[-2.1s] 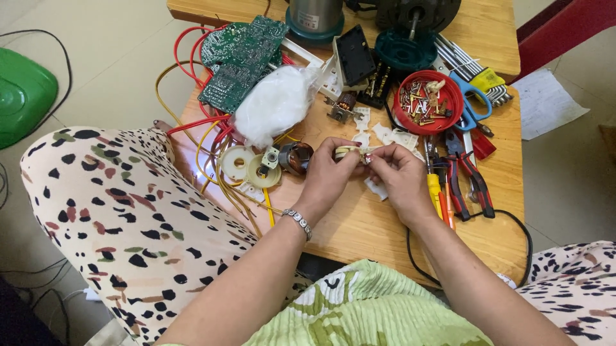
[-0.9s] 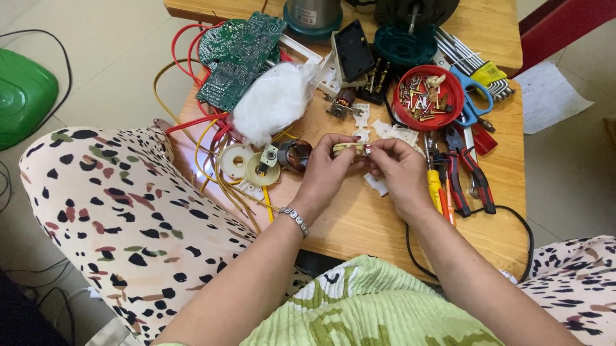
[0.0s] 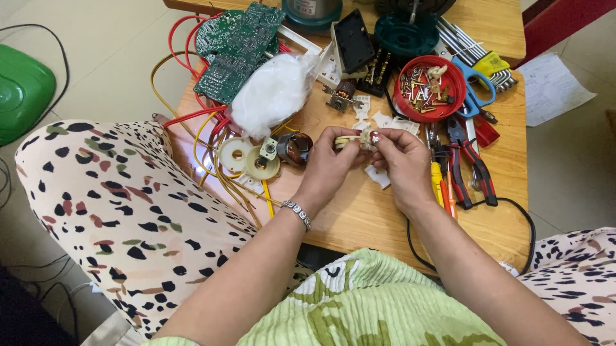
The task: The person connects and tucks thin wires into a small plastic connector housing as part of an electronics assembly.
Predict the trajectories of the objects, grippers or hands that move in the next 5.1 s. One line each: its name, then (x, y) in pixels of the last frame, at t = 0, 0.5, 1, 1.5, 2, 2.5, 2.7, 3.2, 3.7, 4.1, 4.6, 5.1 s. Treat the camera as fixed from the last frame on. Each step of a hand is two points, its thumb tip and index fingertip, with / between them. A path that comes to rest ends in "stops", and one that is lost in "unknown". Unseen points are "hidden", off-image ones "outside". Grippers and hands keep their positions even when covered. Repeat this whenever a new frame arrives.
right hand: (376, 137)/(376, 134) (373, 143)/(375, 137) (371, 144)/(375, 139) (372, 141)/(375, 140) (370, 146)/(373, 145) (371, 146)/(373, 146) (371, 144)/(373, 145) (370, 144)/(372, 146) (369, 147)/(372, 146) (375, 142)/(377, 143) (369, 148)/(372, 148) (368, 148)/(372, 149)

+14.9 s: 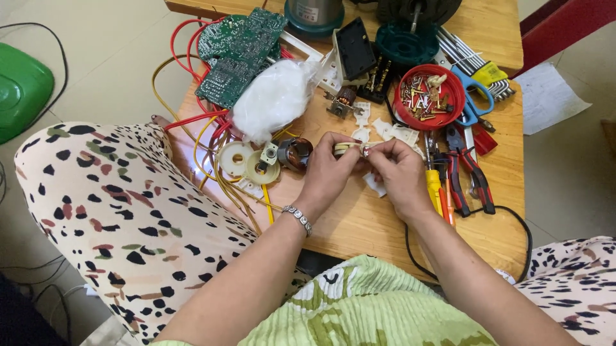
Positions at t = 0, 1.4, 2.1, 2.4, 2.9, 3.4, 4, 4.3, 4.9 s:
small cream plastic spool-shaped connector housing: (349, 148) (353, 145) (357, 139) (358, 138) (358, 149) (355, 147) (353, 142) stops
left hand: (359, 155)/(354, 147) (364, 151)/(360, 141) (370, 151)/(365, 130) (364, 150)/(356, 133) (367, 166)/(364, 133) (365, 163)/(358, 135) (361, 156)/(354, 131) stops
right hand: (369, 153)/(370, 153) (378, 140)/(382, 140) (380, 141)/(384, 141) (377, 142)/(381, 142) stops

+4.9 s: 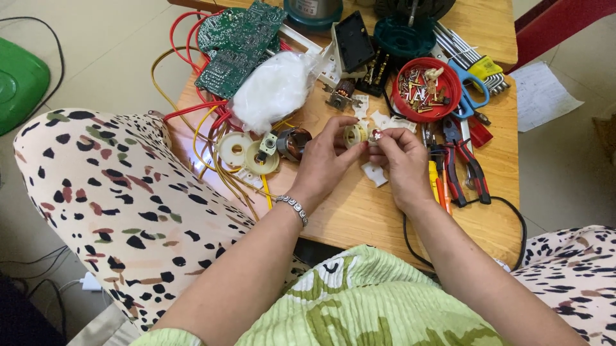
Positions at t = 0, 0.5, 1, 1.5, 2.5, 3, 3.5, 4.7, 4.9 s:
left hand: (363, 149)/(356, 121) (365, 150)/(357, 121) (370, 152)/(364, 128) (364, 143)/(364, 131) (365, 148)/(366, 129) (360, 143)/(361, 127) (358, 142)/(361, 128) stops
right hand: (376, 136)/(378, 138) (380, 134)/(382, 135) (382, 132)/(384, 133) (385, 131)/(386, 131) (385, 133)/(387, 134) (379, 135)/(381, 125) (376, 135)/(377, 129) stops

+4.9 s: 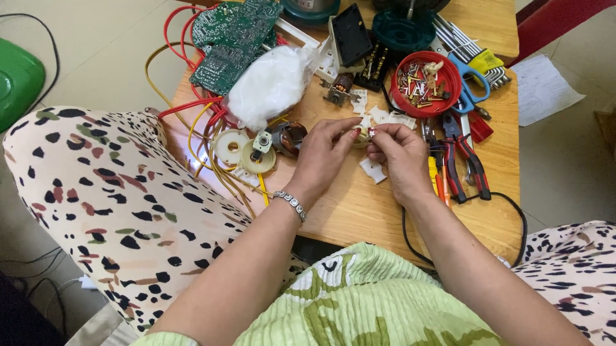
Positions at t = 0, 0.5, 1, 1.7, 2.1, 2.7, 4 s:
left hand: (356, 136)/(360, 122) (355, 135)/(354, 123) (358, 137)/(356, 127) stops

